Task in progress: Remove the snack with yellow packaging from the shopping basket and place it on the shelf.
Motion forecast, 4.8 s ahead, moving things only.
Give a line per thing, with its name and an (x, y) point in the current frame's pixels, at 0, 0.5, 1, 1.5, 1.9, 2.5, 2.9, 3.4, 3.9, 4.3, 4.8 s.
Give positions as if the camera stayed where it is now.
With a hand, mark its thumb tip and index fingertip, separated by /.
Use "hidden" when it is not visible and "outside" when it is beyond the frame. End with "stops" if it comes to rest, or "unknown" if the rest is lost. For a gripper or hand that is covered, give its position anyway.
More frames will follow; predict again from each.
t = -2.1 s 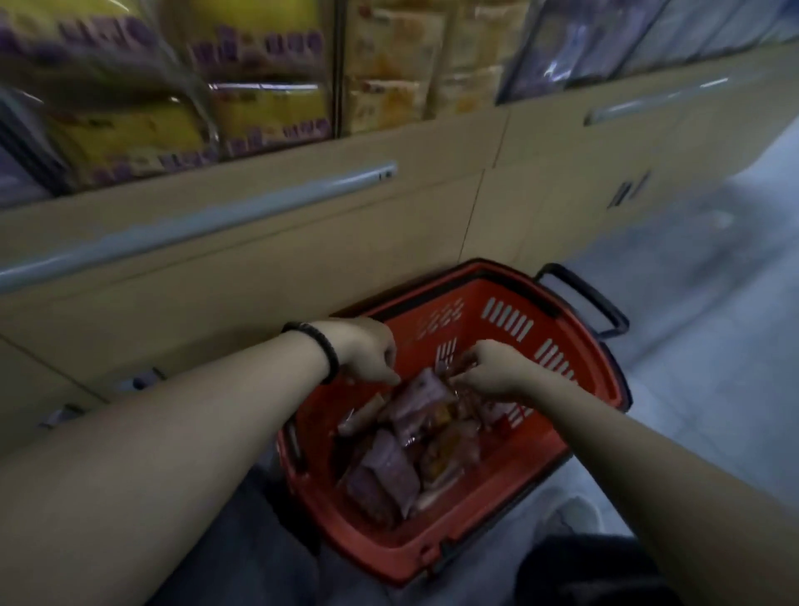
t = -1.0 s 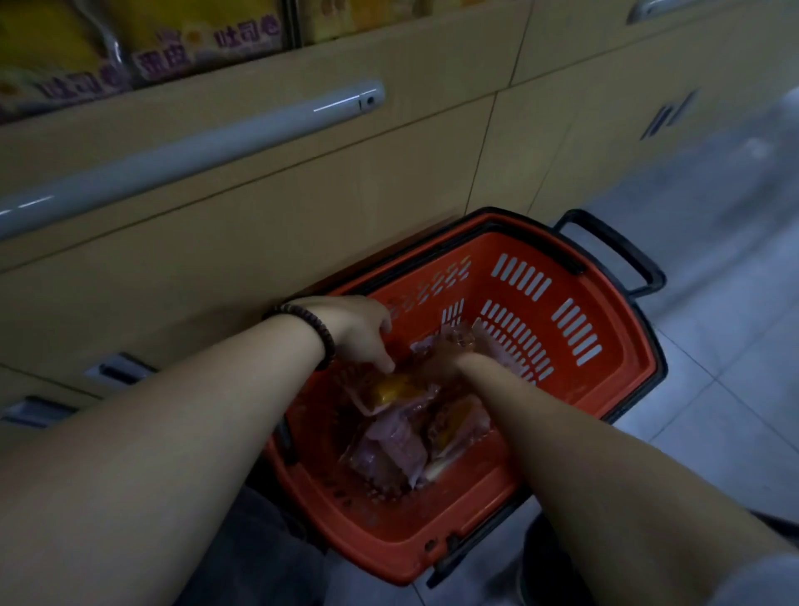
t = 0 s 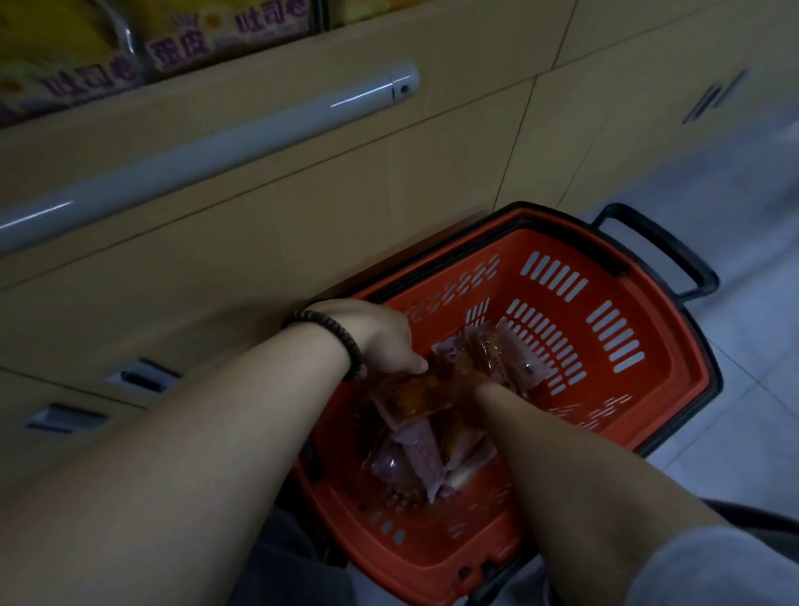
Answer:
yellow toast roll packet: (409, 397) (448, 376) (461, 266) (478, 214) (500, 176) hidden hidden outside outside outside outside
yellow toast roll packet: (459, 385) (504, 390) (655, 194) (638, 136) outside hidden hidden outside outside outside outside
left hand: (428, 364)/(398, 357) (452, 353)/(438, 284) (503, 256)/(465, 226) (488, 144)/(496, 161) (536, 45)/(514, 87) unknown
right hand: (434, 390)/(442, 376) (467, 338)/(483, 344) (637, 189)/(672, 109) (611, 193)/(645, 143) (657, 138)/(690, 59) unknown

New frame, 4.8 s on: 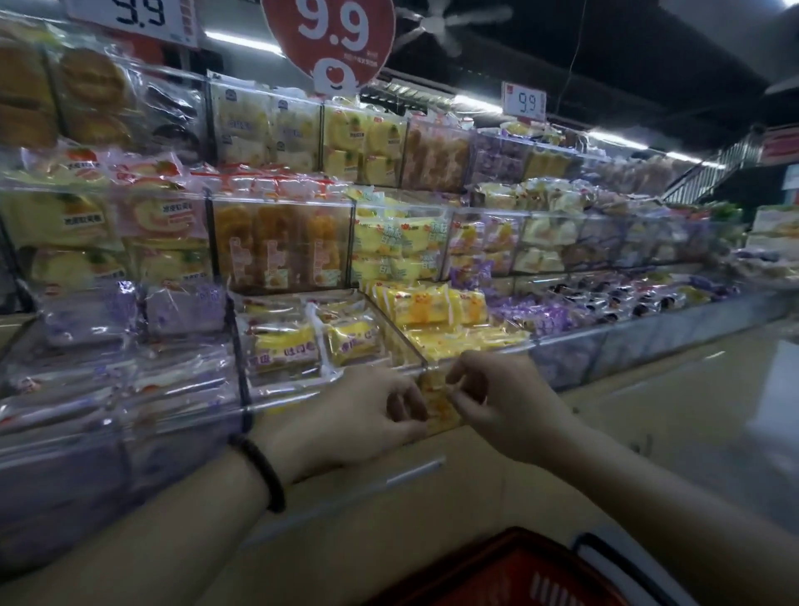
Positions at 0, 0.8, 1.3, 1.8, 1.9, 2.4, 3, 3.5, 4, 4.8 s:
yellow toast roll packet: outside outside outside outside outside outside (517, 591) (516, 595) (457, 532) (301, 319)
yellow toast roll packet: outside outside outside outside outside (498, 575) (499, 521) (529, 513) (532, 488) (415, 295)
left hand: (432, 427)/(426, 418) outside outside outside outside (491, 564)/(456, 571) (499, 514)/(496, 542) (520, 543)/(496, 518) (457, 543)/(448, 514) (295, 319)/(277, 300)
right hand: (451, 392)/(450, 388) outside unknown

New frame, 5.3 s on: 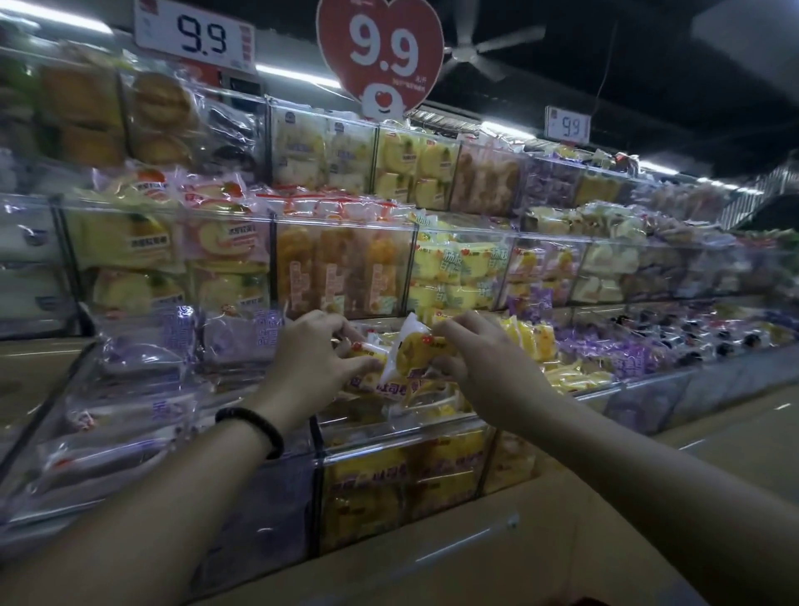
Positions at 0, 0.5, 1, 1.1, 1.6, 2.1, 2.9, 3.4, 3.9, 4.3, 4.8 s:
yellow toast roll packet: (363, 366) (368, 375) (375, 385) (375, 387) (375, 377) (357, 387) stops
yellow toast roll packet: (416, 354) (421, 359) (420, 374) (418, 379) (435, 376) stops
left hand: (378, 366)/(356, 349) (357, 371)/(372, 332) (348, 384)/(378, 358) (349, 383)/(380, 358) (396, 386)/(387, 335) outside outside outside outside outside outside
right hand: (432, 356)/(429, 324) (438, 367)/(424, 330) (417, 390)/(405, 354) (417, 392)/(407, 374) (450, 381)/(451, 334) (607, 548)/(614, 561) outside outside outside outside outside

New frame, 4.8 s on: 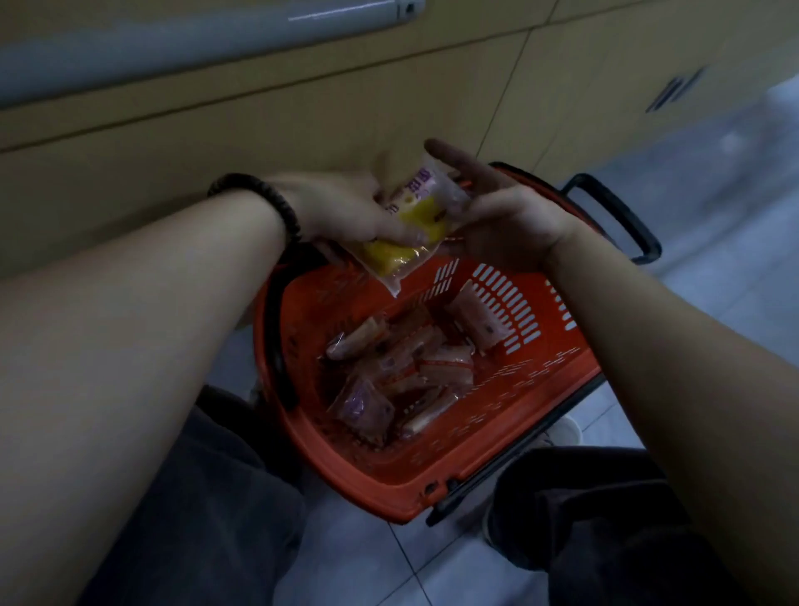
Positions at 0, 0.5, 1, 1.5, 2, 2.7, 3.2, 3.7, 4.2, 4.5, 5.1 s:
yellow toast roll packet: (407, 225) (449, 116) (428, 202) (442, 207) (428, 202) (430, 158) (537, 23) (463, 44) (447, 13) outside hidden
yellow toast roll packet: (478, 315) (478, 315) (475, 319) (460, 322) (491, 237) (506, 175) (540, 118) (527, 135) (600, 81) outside hidden
left hand: (431, 236)/(399, 227) (480, 142)/(451, 126) (437, 201)/(409, 192) (444, 207)/(420, 198) (442, 202)/(415, 193) (463, 157)/(455, 163) (482, 1)/(568, 28) (483, 27)/(531, 94) (450, 16)/(451, 25) outside unknown
right hand: (455, 224)/(427, 162) (474, 131)/(470, 107) (477, 291)/(485, 296) (447, 297)/(455, 289) (513, 252)/(501, 235) (560, 214)/(557, 150) (518, 158)/(581, 94) (636, 67)/(627, 64) outside outside unknown

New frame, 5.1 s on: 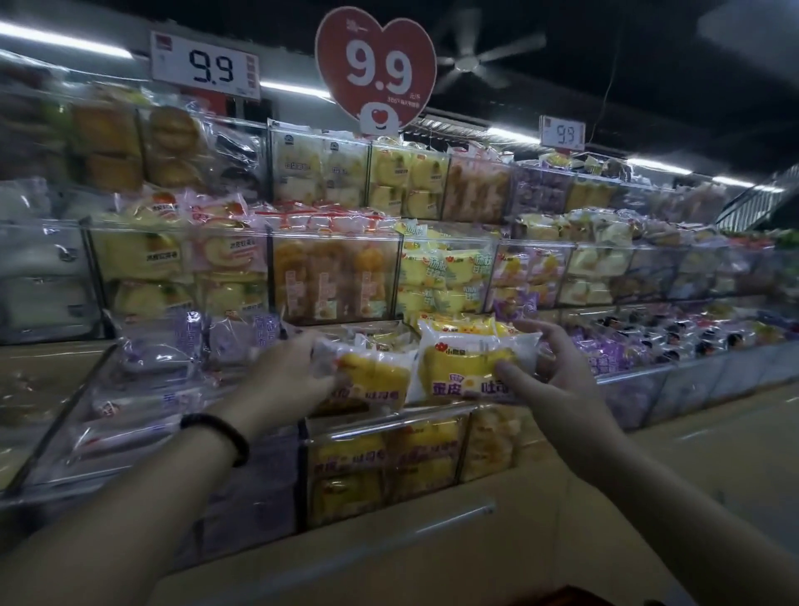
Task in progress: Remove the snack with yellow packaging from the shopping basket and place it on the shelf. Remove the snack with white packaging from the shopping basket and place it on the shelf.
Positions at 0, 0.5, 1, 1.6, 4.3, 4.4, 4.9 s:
yellow toast roll packet: (368, 375) (354, 386) (360, 387) (362, 389) hidden hidden (347, 391)
yellow toast roll packet: (472, 365) (427, 372) (427, 382) (427, 385) hidden hidden (429, 387)
left hand: (361, 373)/(338, 353) (333, 379)/(327, 368) (356, 371)/(362, 348) (357, 388)/(359, 356) outside outside (550, 594)/outside
right hand: (499, 366)/(510, 329) (438, 363)/(445, 340) (419, 387)/(417, 350) (442, 393)/(425, 335) outside outside outside

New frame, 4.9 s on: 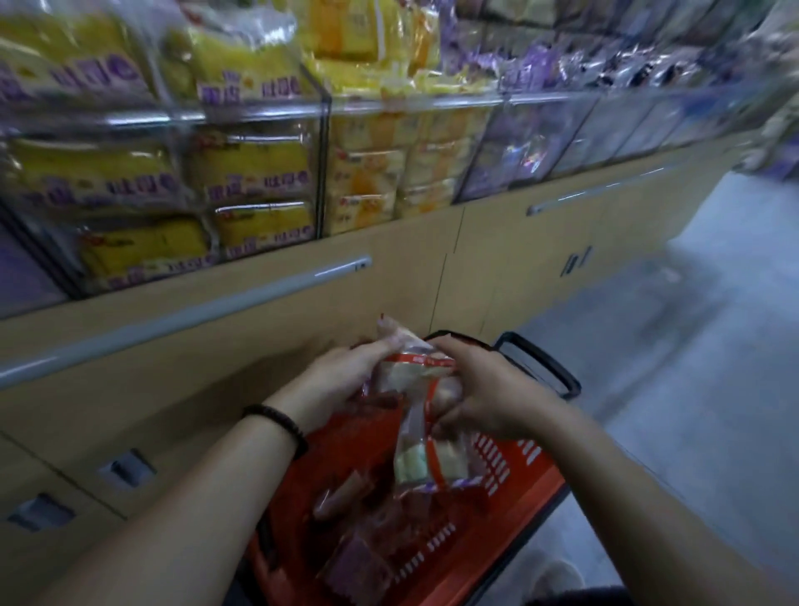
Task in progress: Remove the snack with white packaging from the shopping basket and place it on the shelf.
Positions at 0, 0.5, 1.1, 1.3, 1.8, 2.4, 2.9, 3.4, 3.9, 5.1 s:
white and purple snack packet: (409, 371) (385, 323) (420, 317) (417, 303) (398, 323) (384, 338) (375, 305) (24, 306) outside outside
white and purple snack packet: (433, 444) (499, 345) (502, 333) (510, 326) (498, 341) (428, 305) (492, 280) (281, 387) hidden outside
left hand: (411, 333)/(401, 368) (382, 356)/(378, 356) (413, 340)/(410, 305) (399, 341)/(402, 285) (402, 343)/(350, 275) (392, 296)/(413, 302) (378, 293)/(382, 297) (77, 281)/(110, 300) unknown
right hand: (436, 439)/(418, 350) (507, 346)/(503, 321) (504, 314)/(491, 312) (519, 310)/(504, 294) (501, 307)/(495, 295) (442, 318)/(485, 254) (512, 281)/(523, 269) (207, 221)/(194, 202) unknown

